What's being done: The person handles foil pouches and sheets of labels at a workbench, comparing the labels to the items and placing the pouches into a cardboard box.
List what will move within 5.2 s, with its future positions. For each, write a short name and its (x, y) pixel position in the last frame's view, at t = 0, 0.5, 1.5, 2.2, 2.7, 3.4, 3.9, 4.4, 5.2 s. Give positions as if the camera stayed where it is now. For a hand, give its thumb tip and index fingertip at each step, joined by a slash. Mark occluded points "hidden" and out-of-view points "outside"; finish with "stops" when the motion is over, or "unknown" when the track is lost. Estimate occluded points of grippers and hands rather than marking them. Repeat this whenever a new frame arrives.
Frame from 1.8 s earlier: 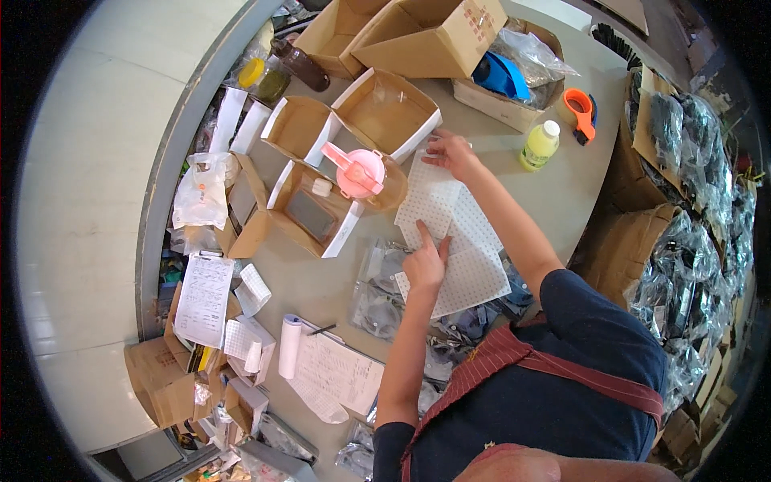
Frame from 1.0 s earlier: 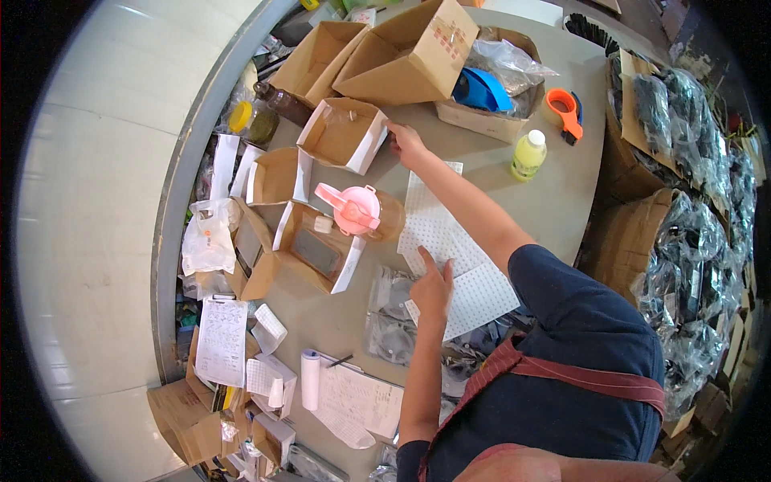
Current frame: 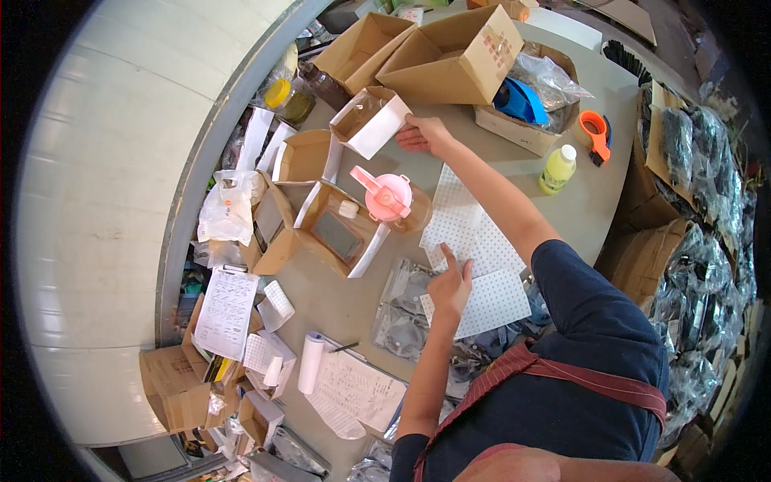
empty small white cardboard box: (370, 122) (377, 119) (390, 134) stops
partly used white label sheet: (453, 217) (454, 217) (473, 237) (467, 246) (468, 253) (450, 283) (446, 321) (443, 290) (453, 295)
full white label sheet: (488, 304) (488, 304) (488, 304) (488, 304) (488, 304) (488, 304) (488, 304) (465, 362) (421, 332)
white box with blue item and plastic bag: (528, 100) (528, 100) (528, 100) (524, 93) (521, 84) stops
left hand: (471, 264)/(442, 244) (471, 263)/(444, 245) (467, 285)/(465, 279) (458, 299)/(456, 291) (457, 304)/(455, 295) (472, 333)/(469, 324) (493, 353)/(491, 347) (475, 391)/(462, 378) (406, 369)/(403, 360)
right hand: (406, 117)/(402, 130) (413, 120)/(412, 124) (577, 173)/(573, 165) (539, 130)/(564, 107) (554, 107)/(561, 104) (520, 283)/(527, 284) (457, 323)/(461, 301) (455, 286)/(450, 286) (466, 287)/(459, 289)

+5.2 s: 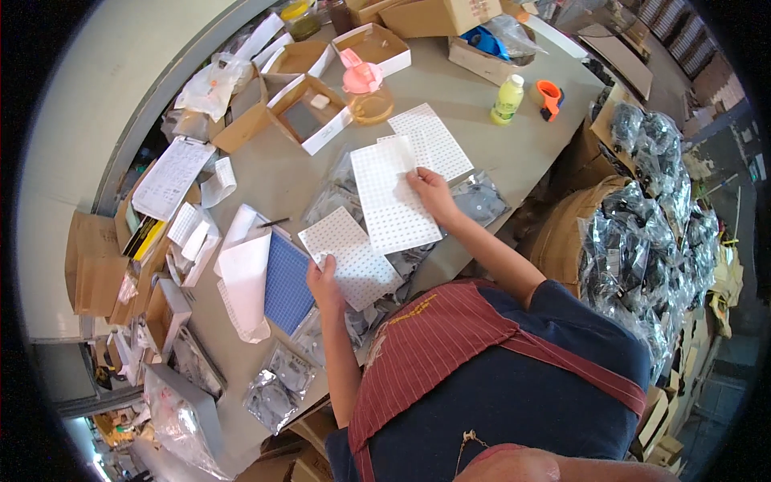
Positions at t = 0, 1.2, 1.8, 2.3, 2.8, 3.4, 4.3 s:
partly used white label sheet: (393, 195) (356, 226) (359, 229) (359, 227) (362, 238) (377, 184) (440, 137)
full white label sheet: (349, 257) (380, 271) (384, 272) (372, 279) (366, 288) (351, 251) (358, 249)
left hand: (330, 256)/(329, 250) (350, 260)/(332, 242) (350, 260)/(323, 241) (339, 262)/(320, 248) (339, 259)/(331, 251) (338, 273)/(319, 258) (337, 271)/(324, 257)
right hand: (408, 176)/(401, 180) (395, 217)/(389, 200) (382, 229)/(388, 211) (385, 227)/(389, 220) (388, 232)/(389, 225) (404, 190)/(398, 185) (452, 155)/(450, 151)

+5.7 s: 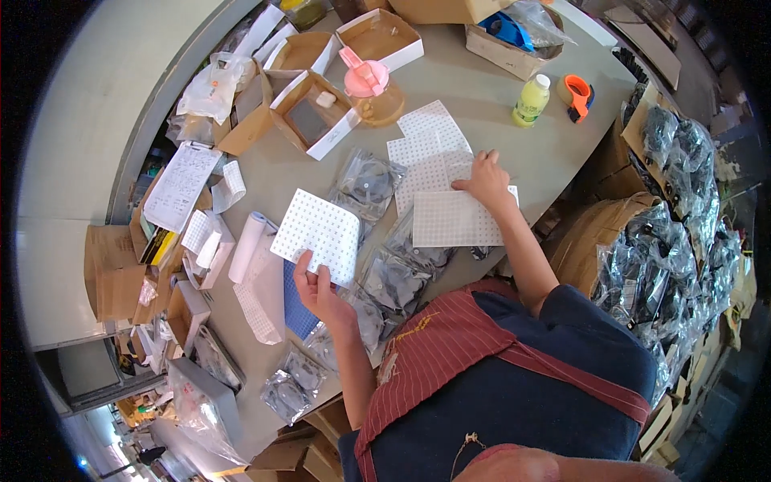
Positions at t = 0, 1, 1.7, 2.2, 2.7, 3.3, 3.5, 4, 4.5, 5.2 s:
partly used white label sheet: (460, 218) (443, 221) (474, 198) (460, 203) (478, 195) (448, 222) (418, 245) (428, 234) (374, 250) (367, 266)
full white label sheet: (318, 236) (350, 211) (352, 187) (402, 151) (417, 153) (419, 150) (389, 175) (341, 235) (333, 286) (358, 322)
white label sheet: (434, 130) (417, 155) (448, 105) (452, 136) (464, 117) (429, 156) stops
white label sheet: (418, 166) (405, 172) (441, 149) (430, 119) (435, 131) (415, 139) (408, 142) (390, 149) stops
left hand: (325, 268)/(307, 252) (349, 241)/(341, 223) (345, 211)/(341, 191) (392, 172)/(391, 152) (437, 208)/(433, 187) (405, 182)/(422, 181) (389, 204)/(396, 197) (347, 255)/(344, 240) (336, 290)/(315, 270) (334, 303)/(337, 291)
right hand: (456, 184)/(484, 159) (439, 182)/(445, 169) (493, 151)/(492, 137) (476, 165)/(478, 156) (495, 143)/(503, 135) (476, 175)/(471, 167) (442, 194)/(436, 193) (441, 177)/(429, 194) (395, 222)/(387, 199) (367, 229)/(364, 210)

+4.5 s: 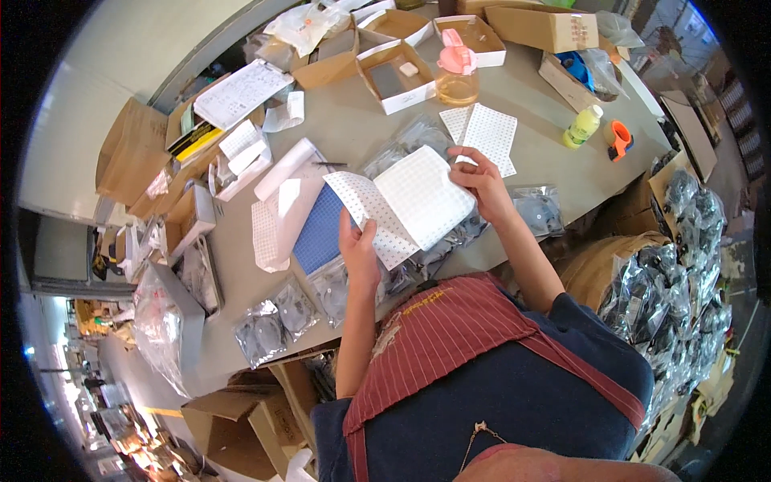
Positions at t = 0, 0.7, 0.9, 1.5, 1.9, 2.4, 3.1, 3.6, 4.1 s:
partly used white label sheet: (424, 196) (411, 211) (404, 203) (359, 219) (366, 219) (370, 215) (377, 202) (394, 199) (378, 172)
full white label sheet: (371, 218) (384, 260) (392, 268) (313, 225) (313, 217) (313, 216) (330, 214) (332, 216) (344, 234)
left hand: (374, 222)/(358, 198) (370, 232)/(374, 224) (381, 231)/(372, 217) (340, 235)/(316, 217) (341, 232)/(318, 213) (346, 234)/(325, 214) (360, 235)/(339, 213) (342, 234)/(325, 207) (340, 269)/(328, 238)
right hand: (454, 176)/(451, 155) (425, 175)/(427, 158) (422, 169)/(424, 150) (412, 230)/(397, 172) (416, 232)/(403, 175) (415, 226)/(405, 171) (421, 214)/(415, 163) (426, 203)/(423, 163) (410, 194)/(402, 194)

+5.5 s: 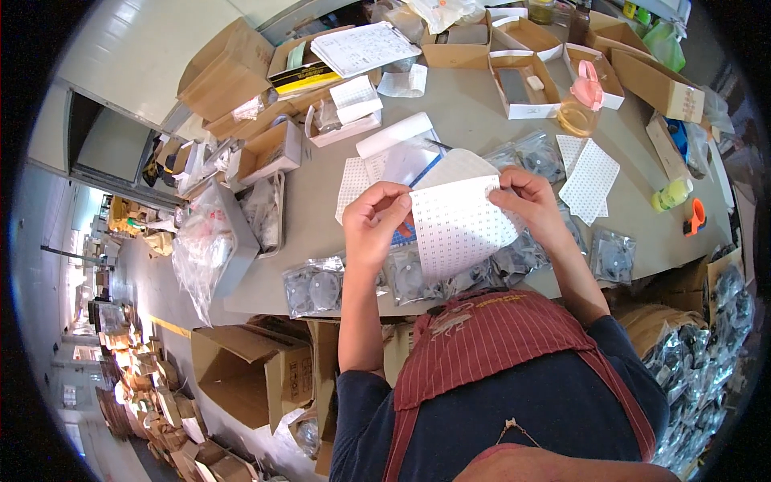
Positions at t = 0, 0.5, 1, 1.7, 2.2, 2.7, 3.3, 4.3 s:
partly used white label sheet: (464, 199) (461, 206) (465, 210) (540, 161) (545, 168) (530, 147) (536, 143) (532, 135)
full white label sheet: (458, 235) (461, 238) (463, 238) (383, 201) (382, 235) (477, 204) (542, 202) (486, 187)
left hand: (407, 197)/(411, 195) (412, 206)/(412, 206) (421, 217)/(415, 220) (357, 238)/(357, 226) (364, 255)/(366, 248) (533, 202)/(532, 196) (542, 197)/(538, 194) (479, 213)/(484, 199)
right hand: (494, 198)/(498, 196) (494, 201)/(500, 202) (497, 200)/(503, 200) (562, 180)/(563, 161) (562, 184)/(554, 177) (543, 152)/(542, 150) (526, 107)/(521, 104) (556, 197)/(568, 175)

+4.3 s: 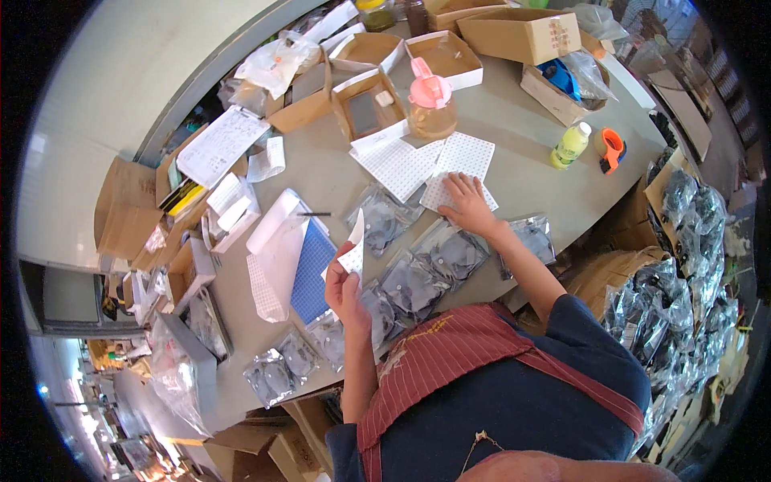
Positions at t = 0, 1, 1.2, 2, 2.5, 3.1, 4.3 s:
full white label sheet: (351, 251) (381, 297) (367, 300) (359, 295) (359, 294) (359, 294) (364, 300)
left hand: (354, 279)/(353, 262) (355, 304)/(352, 301) (350, 305)/(347, 304) (345, 304)/(341, 302) (343, 302)/(341, 301) (346, 302)/(343, 301) (359, 299)/(356, 299)
right hand: (442, 209)/(447, 181) (433, 217)/(416, 198) (427, 210)/(405, 193) (416, 201)/(397, 184) (409, 198)/(393, 180) (408, 202)/(391, 174) (353, 283)/(355, 277)

